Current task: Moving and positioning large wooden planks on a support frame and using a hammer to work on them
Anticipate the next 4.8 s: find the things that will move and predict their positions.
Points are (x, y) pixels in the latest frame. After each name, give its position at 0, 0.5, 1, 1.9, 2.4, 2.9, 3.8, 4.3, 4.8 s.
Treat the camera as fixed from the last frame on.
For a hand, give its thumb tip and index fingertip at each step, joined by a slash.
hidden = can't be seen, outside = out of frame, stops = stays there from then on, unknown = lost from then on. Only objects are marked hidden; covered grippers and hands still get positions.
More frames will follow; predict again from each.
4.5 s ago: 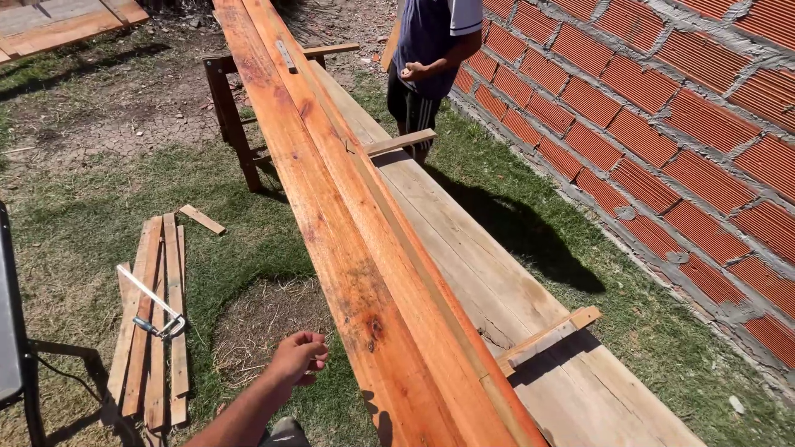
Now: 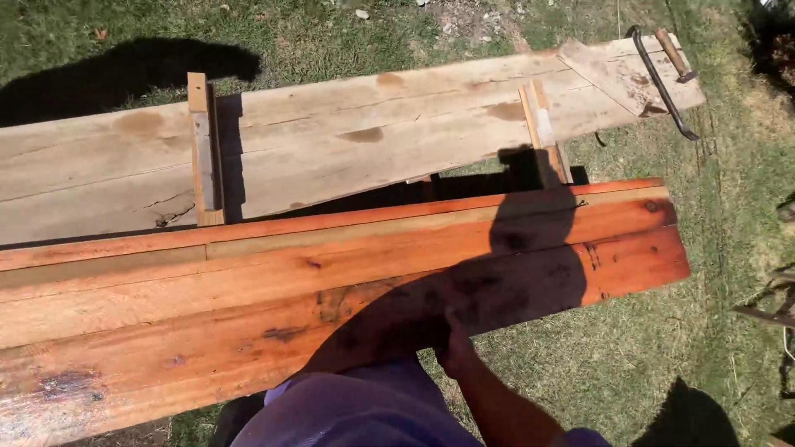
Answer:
long orange-stained wooden plank: (335, 325) (341, 325) (313, 292) (219, 261) (71, 277) (71, 277) (71, 277) outside outside
right hand: (447, 306)/(434, 313) (451, 307)/(445, 315) (446, 266)/(444, 281) (439, 213)/(428, 230) unknown

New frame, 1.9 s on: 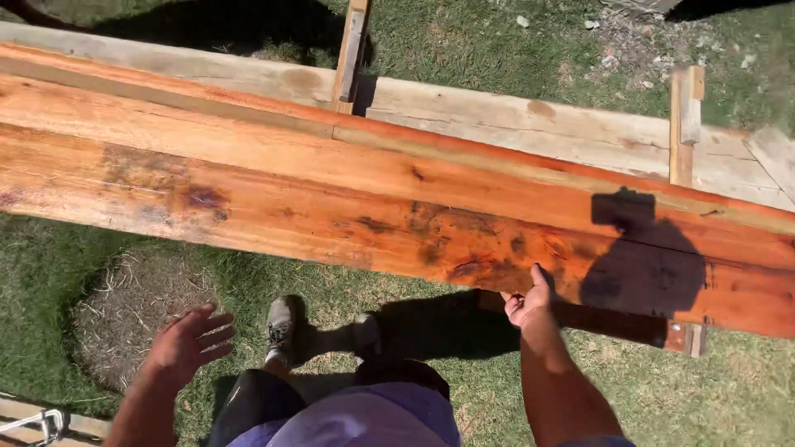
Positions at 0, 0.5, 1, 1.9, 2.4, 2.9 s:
long orange-stained wooden plank: (311, 223) (201, 201) (201, 201) (201, 201) outside outside
left hand: (206, 311)/(218, 308) (73, 352)/(83, 346) outside outside outside outside

